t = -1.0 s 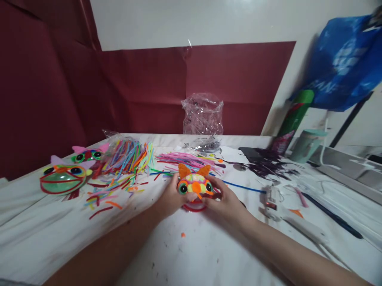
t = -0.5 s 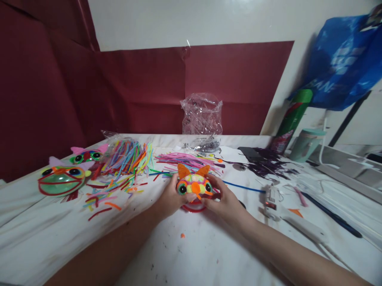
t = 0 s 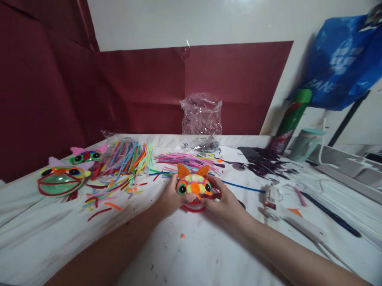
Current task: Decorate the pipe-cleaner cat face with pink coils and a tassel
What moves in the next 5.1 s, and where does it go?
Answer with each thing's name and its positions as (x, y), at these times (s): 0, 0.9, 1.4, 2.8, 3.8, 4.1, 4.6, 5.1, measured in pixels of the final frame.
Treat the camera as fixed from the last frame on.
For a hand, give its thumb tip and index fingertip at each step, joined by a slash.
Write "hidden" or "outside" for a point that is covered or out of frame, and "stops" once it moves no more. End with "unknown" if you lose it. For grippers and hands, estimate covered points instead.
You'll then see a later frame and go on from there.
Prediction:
pink ball cat face with orange ears: (193, 189) (193, 189) (193, 189) (195, 189) (194, 188) (193, 184) (190, 180) (190, 180)
left hand: (195, 195)/(188, 177) (196, 197)/(188, 178) (195, 197)/(188, 178) (197, 195)/(189, 177) (195, 196)/(187, 174) (188, 185)/(176, 167) (198, 205)/(200, 209) (191, 202)/(193, 207)
right hand: (203, 198)/(203, 177) (203, 198)/(203, 177) (203, 198)/(203, 177) (201, 196)/(203, 177) (209, 187)/(210, 175) (206, 190)/(209, 191) (197, 205)/(203, 209) (198, 204)/(202, 208)

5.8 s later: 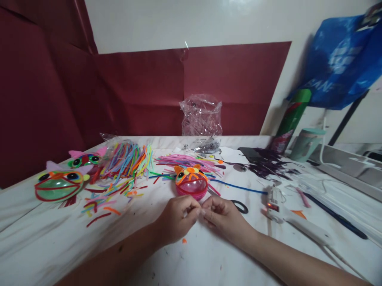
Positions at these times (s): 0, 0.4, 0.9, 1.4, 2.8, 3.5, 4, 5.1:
left hand: (198, 210)/(200, 216) (183, 184)/(179, 173) (190, 190)/(180, 176) (193, 195)/(183, 178) stops
right hand: (199, 210)/(205, 216) (210, 187)/(212, 175) (206, 196)/(207, 189) (208, 197)/(207, 188) (204, 198)/(205, 183) stops

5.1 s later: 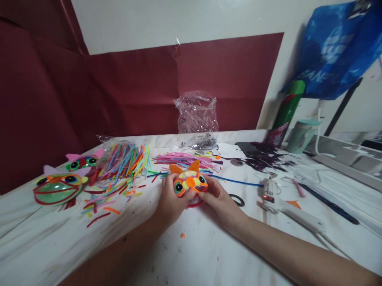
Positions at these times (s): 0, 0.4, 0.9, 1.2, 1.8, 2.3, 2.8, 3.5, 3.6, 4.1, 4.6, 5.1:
left hand: (190, 191)/(180, 177) (188, 187)/(179, 173) (191, 200)/(181, 172) (187, 187)/(179, 173) (189, 190)/(180, 176) (190, 193)/(178, 173) (198, 204)/(199, 202) (196, 205)/(196, 211) (196, 205)/(196, 212) (197, 206)/(193, 211) (193, 204)/(193, 211) (189, 197)/(190, 198)
right hand: (200, 194)/(201, 177) (203, 187)/(201, 176) (204, 187)/(202, 177) (201, 191)/(199, 181) (199, 196)/(200, 182) (202, 192)/(202, 184) (197, 199)/(202, 207) (195, 205)/(201, 214) (194, 205)/(201, 214) (195, 205)/(201, 212) (195, 205)/(199, 212) (198, 196)/(202, 204)

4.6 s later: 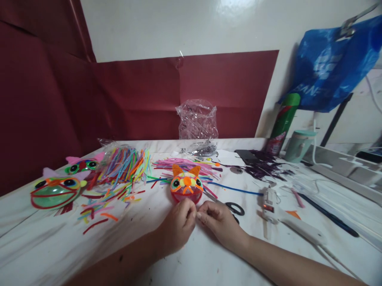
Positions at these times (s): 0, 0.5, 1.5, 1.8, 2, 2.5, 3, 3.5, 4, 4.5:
left hand: (194, 212)/(194, 219) (190, 205)/(191, 205) (189, 198)/(178, 178) (187, 194)/(178, 177) (187, 195)/(180, 178) (186, 196)/(181, 179) (189, 199)/(183, 179) (189, 200)/(182, 180) (190, 200)/(182, 180) (187, 196)/(182, 180)
right hand: (196, 213)/(200, 220) (199, 204)/(203, 212) (201, 201)/(201, 189) (202, 202)/(201, 190) (202, 200)/(202, 191) (202, 198)/(205, 192) (203, 198)/(206, 191) (201, 200)/(205, 193) (200, 202)/(207, 195) (200, 202)/(204, 190)

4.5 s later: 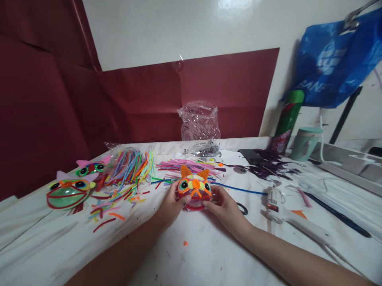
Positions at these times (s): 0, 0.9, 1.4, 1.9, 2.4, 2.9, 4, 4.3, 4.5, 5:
black-handled scissors: (227, 205) (227, 205) (227, 205) (227, 205) (227, 205) (227, 205) (230, 212) (232, 211) (240, 193) (216, 196)
left hand: (190, 195)/(185, 180) (187, 191)/(186, 180) (189, 194)/(186, 180) (191, 201)/(186, 179) (188, 194)/(194, 196) stops
right hand: (203, 201)/(206, 190) (203, 201)/(207, 191) (204, 201)/(206, 191) (205, 199)/(208, 188) (205, 199)/(207, 189) (204, 199)/(207, 188) (227, 207)/(229, 209) (232, 206)/(232, 209) (237, 188)/(234, 189) (216, 193)/(220, 202)

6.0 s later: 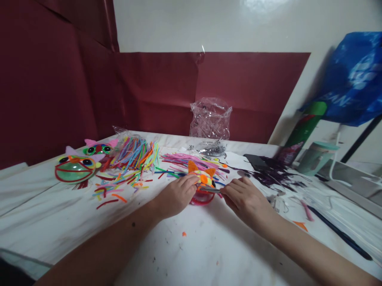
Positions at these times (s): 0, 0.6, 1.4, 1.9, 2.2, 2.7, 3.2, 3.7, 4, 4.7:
black-handled scissors: (223, 192) (223, 192) (224, 191) (218, 187) (218, 202) (213, 199) (217, 200) (219, 206) (228, 194) (223, 202)
left hand: (194, 192)/(197, 188) (195, 191)/(196, 188) (193, 192)/(196, 187) (193, 192)/(198, 187) (192, 186)/(194, 186) (188, 192)/(191, 198) (171, 166)/(170, 173) (182, 179)/(189, 170) (193, 194)/(190, 169) (201, 200)/(195, 174)
right hand: (224, 190)/(223, 199) (221, 189)/(225, 201) (222, 190)/(222, 197) (210, 182)/(209, 181) (211, 199)/(211, 203) (213, 200)/(211, 203) (214, 202)/(215, 205) (213, 204)/(218, 212) (223, 192)/(223, 196) (217, 199)/(219, 205)

